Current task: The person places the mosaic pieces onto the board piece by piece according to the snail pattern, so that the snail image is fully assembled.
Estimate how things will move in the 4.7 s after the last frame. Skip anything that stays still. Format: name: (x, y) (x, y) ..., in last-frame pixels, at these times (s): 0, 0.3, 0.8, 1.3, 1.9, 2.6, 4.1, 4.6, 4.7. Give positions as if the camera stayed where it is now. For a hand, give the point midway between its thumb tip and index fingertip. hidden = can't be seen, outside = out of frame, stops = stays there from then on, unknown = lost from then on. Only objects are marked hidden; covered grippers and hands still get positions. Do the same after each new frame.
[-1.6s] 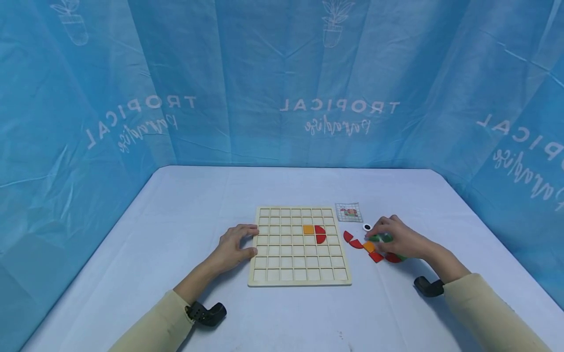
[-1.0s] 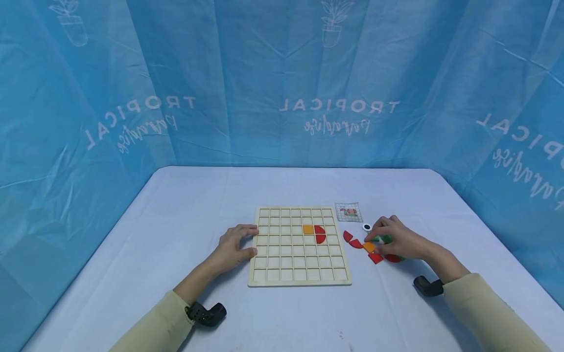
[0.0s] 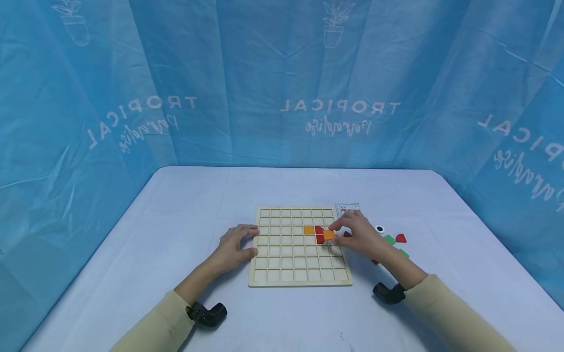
orange square tile: (329, 235) (316, 236) (311, 237) stops
right hand: (323, 235) (311, 235) (305, 237) (305, 239) (315, 230) (364, 234) (351, 249) (343, 235) (341, 234)

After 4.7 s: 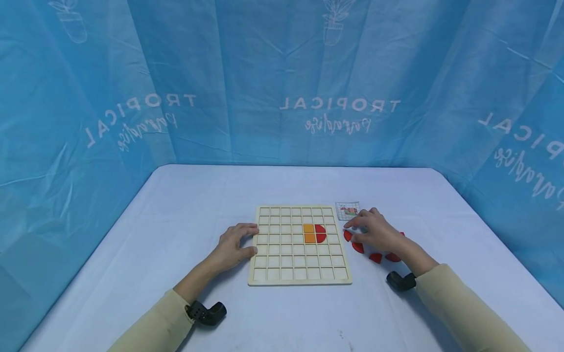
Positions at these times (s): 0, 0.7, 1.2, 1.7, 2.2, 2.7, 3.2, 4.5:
red quarter-circle tile: (348, 235) (349, 233) (315, 221) (298, 223) (297, 228) stops
right hand: (341, 233) (341, 233) (310, 221) (292, 223) (292, 229) (292, 229) (291, 229) (352, 247)

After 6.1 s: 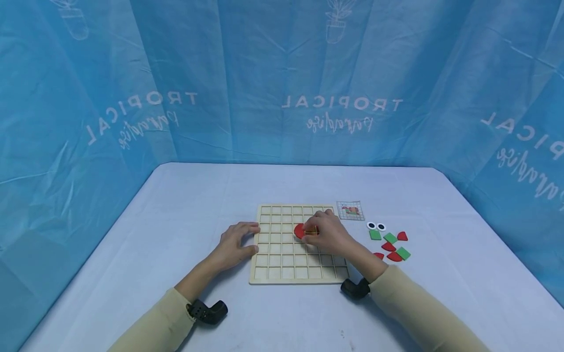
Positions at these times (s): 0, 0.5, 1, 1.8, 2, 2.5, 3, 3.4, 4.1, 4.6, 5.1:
green square tile: (375, 235) (375, 235) (375, 235) (375, 235) (375, 235) (374, 235) (374, 236) (360, 232) (313, 246) stops
right hand: (296, 235) (296, 236) (296, 237) (343, 229) (357, 231) (368, 236) (368, 237) (353, 234) (307, 246) (306, 247) (319, 237)

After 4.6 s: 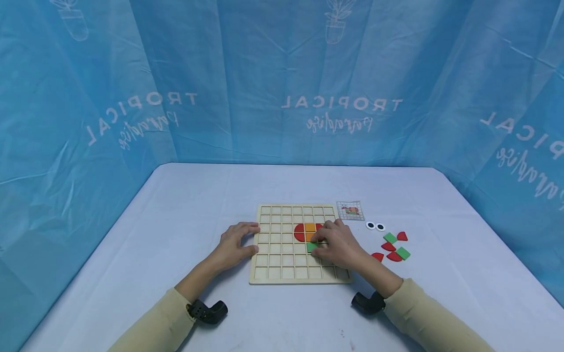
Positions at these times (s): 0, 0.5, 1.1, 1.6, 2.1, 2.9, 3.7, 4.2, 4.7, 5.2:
red quarter-circle tile: (378, 256) (378, 256) (378, 256) (378, 256) (373, 256) (356, 247) (324, 246) stops
right hand: (305, 247) (318, 237) (365, 242) (378, 246) (367, 253) (347, 247) (315, 246) (315, 247) (343, 235) (376, 235)

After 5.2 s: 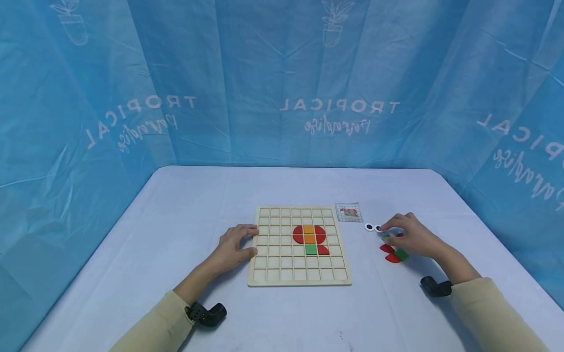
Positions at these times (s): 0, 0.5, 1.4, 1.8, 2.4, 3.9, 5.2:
green square tile: (388, 240) (389, 240) (383, 237) (348, 239) (307, 243) (298, 250) (299, 250)
right hand: (374, 236) (379, 238) (374, 237) (341, 241) (301, 244) (290, 249) (382, 239)

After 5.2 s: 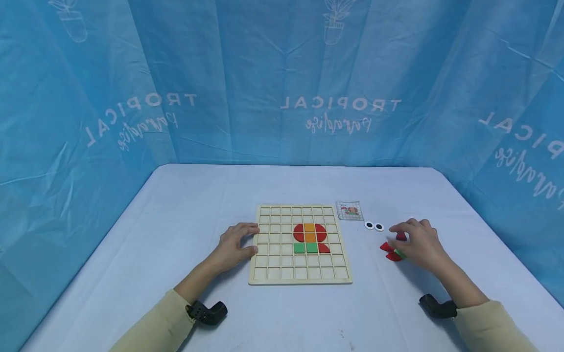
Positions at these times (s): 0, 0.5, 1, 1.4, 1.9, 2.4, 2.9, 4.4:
red quarter-circle tile: (386, 246) (386, 246) (382, 245) (376, 245) (377, 244) (366, 241) (319, 239) (287, 248)
right hand: (383, 237) (387, 245) (375, 241) (369, 243) (371, 244) (360, 243) (314, 241) (292, 241)

